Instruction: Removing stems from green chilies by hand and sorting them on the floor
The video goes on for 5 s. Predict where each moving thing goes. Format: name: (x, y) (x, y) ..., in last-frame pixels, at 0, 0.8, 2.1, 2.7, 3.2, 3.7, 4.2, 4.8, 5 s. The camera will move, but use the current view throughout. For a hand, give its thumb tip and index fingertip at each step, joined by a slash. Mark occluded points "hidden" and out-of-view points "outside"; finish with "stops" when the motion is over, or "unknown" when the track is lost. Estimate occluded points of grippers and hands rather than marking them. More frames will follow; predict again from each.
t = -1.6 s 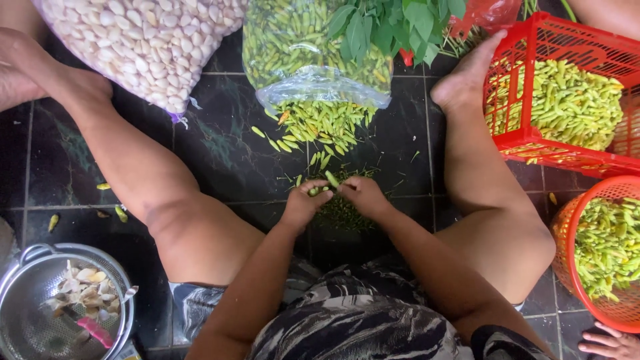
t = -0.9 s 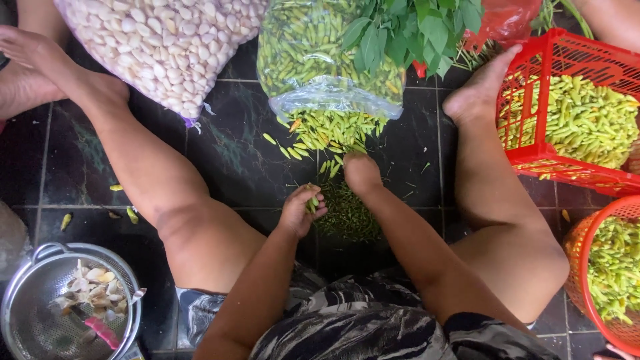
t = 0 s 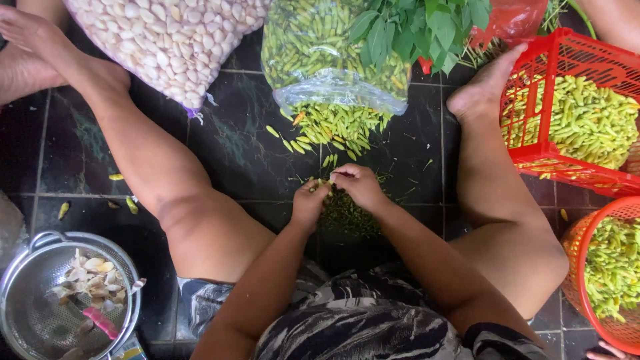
handful of green chilies: (316, 186) (299, 186) (321, 197) (305, 182) (289, 183) (307, 188) (296, 186) (302, 186) (282, 178)
left hand: (328, 185)/(327, 185) (296, 173)/(302, 170) (328, 182)/(327, 184) (320, 178)/(317, 179) (293, 173)/(290, 171) (319, 186)/(312, 185) (313, 185)/(313, 182) (303, 170)/(302, 175) (283, 163)/(280, 162)
right hand: (332, 176)/(334, 174) (326, 163)/(329, 162) (339, 188)/(339, 188) (325, 180)/(328, 185) (322, 195)/(323, 197) (320, 193)/(325, 198) (339, 163)/(346, 158) (317, 184)/(313, 188) (311, 189)/(311, 192)

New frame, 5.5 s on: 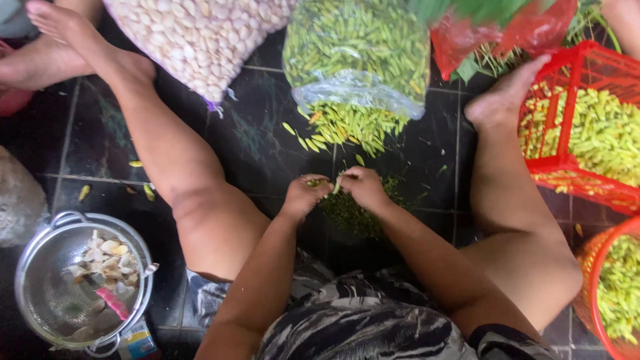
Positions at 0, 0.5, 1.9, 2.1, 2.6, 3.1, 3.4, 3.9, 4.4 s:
handful of green chilies: (316, 183) (329, 206) (445, 201) (495, 204) hidden hidden hidden hidden hidden
green chili: hidden hidden hidden hidden (483, 169) (583, 142) outside hidden hidden
left hand: (330, 187)/(327, 181) (336, 198)/(335, 200) (460, 207)/(464, 191) (520, 220)/(528, 185) (402, 140)/(404, 120) (319, 148)/(294, 126) (324, 147)/(318, 131) (336, 160)/(333, 151) (332, 168)/(331, 161)
right hand: (340, 180)/(342, 181) (352, 172)/(350, 165) (466, 167)/(455, 173) (542, 160)/(521, 141) outside (586, 51)/(541, 53) (573, 55)/(534, 67) (373, 167)/(374, 156) (344, 187)/(345, 183)

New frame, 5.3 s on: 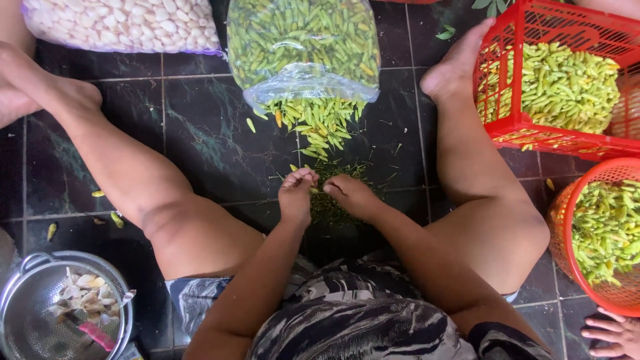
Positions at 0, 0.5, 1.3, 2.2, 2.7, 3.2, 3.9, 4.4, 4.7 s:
handful of green chilies: (311, 186) (311, 187) (313, 196) (303, 188) (305, 179) (320, 188) (289, 187) (302, 196) (310, 201)
left hand: (307, 174)/(307, 170) (298, 167)/(312, 168) (312, 191)/(320, 172) (301, 176)/(304, 176) (312, 175)/(309, 173) (320, 175)/(325, 174) (289, 174)/(292, 173) (328, 193)/(325, 196) (312, 187)/(314, 180)
right hand: (328, 183)/(326, 186) (335, 180)/(333, 179) (320, 191)/(323, 189) (319, 153)/(326, 151) (326, 160)/(326, 162) (335, 174)/(336, 172) (307, 164)/(310, 161) (326, 177)/(329, 182) (326, 161)/(327, 159)

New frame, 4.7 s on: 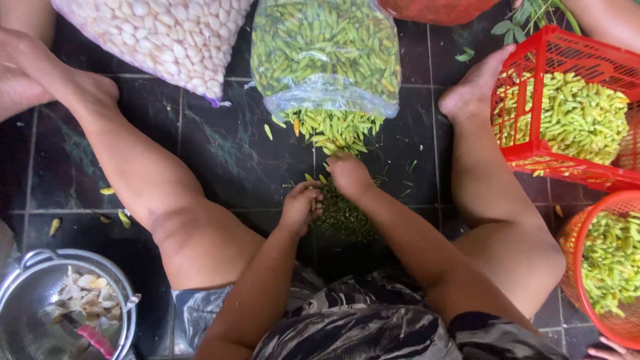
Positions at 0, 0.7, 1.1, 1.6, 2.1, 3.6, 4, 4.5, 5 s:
handful of green chilies: (314, 205) (330, 194) (303, 184) (305, 189) (307, 186) (288, 191) (312, 179) (316, 181) (323, 182)
left hand: (317, 191)/(319, 185) (333, 197)/(332, 193) (311, 178)/(307, 179) (307, 172)/(305, 173) (316, 180)/(312, 181) (280, 169)/(289, 174) (307, 161)/(309, 172) (310, 166)/(315, 172) (326, 170)/(324, 174)
right hand: (332, 167)/(333, 165) (344, 175)/(346, 175) (328, 168)/(329, 168) (339, 174)/(338, 172) (322, 186)/(322, 187) (328, 147)/(326, 146) (323, 167)/(321, 162) (330, 164)/(328, 155) (333, 169)/(332, 154)

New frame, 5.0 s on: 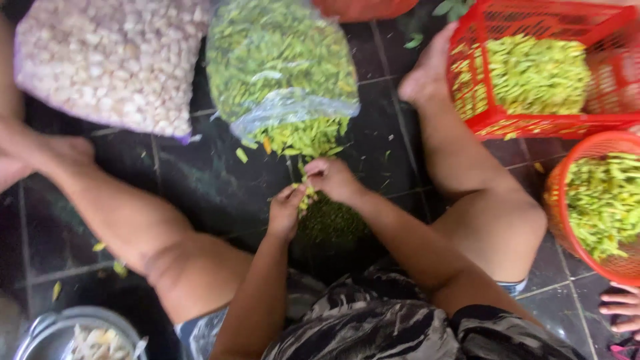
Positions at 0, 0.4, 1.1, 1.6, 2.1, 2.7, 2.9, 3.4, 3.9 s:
handful of green chilies: (304, 196) (302, 194) (303, 196) (302, 199) (307, 201) (301, 192) (301, 193) (317, 185) hidden
left hand: (303, 184)/(304, 188) (302, 184)/(302, 184) (307, 187)/(305, 189) (308, 187)/(305, 186) (315, 193)/(312, 190) (308, 194)/(304, 194) (310, 193)/(306, 192) (328, 180)/(321, 174) (437, 199)/(435, 163)
right hand: (310, 182)/(306, 168) (306, 181)/(307, 181) (326, 203)/(327, 204) (316, 189)/(320, 183) (314, 197)/(317, 190) (314, 207)/(315, 197) (311, 201)/(311, 205) (337, 166)/(325, 178) (394, 119)/(392, 107)

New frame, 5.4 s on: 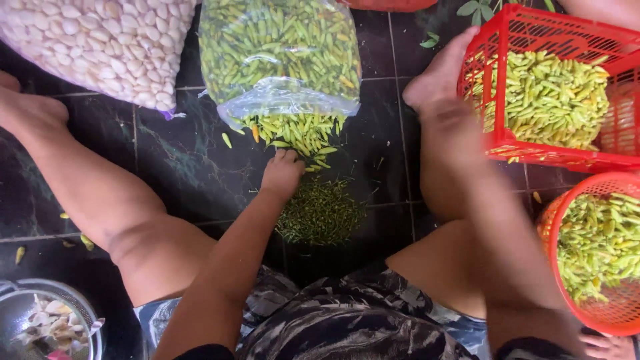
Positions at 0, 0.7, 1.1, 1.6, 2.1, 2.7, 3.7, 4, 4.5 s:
handful of green chilies: hidden (305, 192) (292, 186) (275, 183) (294, 189) (306, 209) (294, 204) (280, 202) hidden
left hand: (301, 171)/(299, 169) (297, 193)/(299, 190) (290, 188)/(291, 185) (274, 186)/(273, 182) (290, 195)/(293, 187) (308, 210)/(309, 211) (294, 191)/(296, 198) (279, 189)/(283, 186) (296, 180)/(298, 183)
right hand: (427, 88)/(444, 70) (315, 183)/(314, 185) (300, 200)/(299, 200) (294, 169)/(302, 168) (301, 178)/(303, 175) (309, 196)/(310, 198) (302, 203)/(299, 195) (319, 164)/(324, 158) (317, 169)/(325, 173)

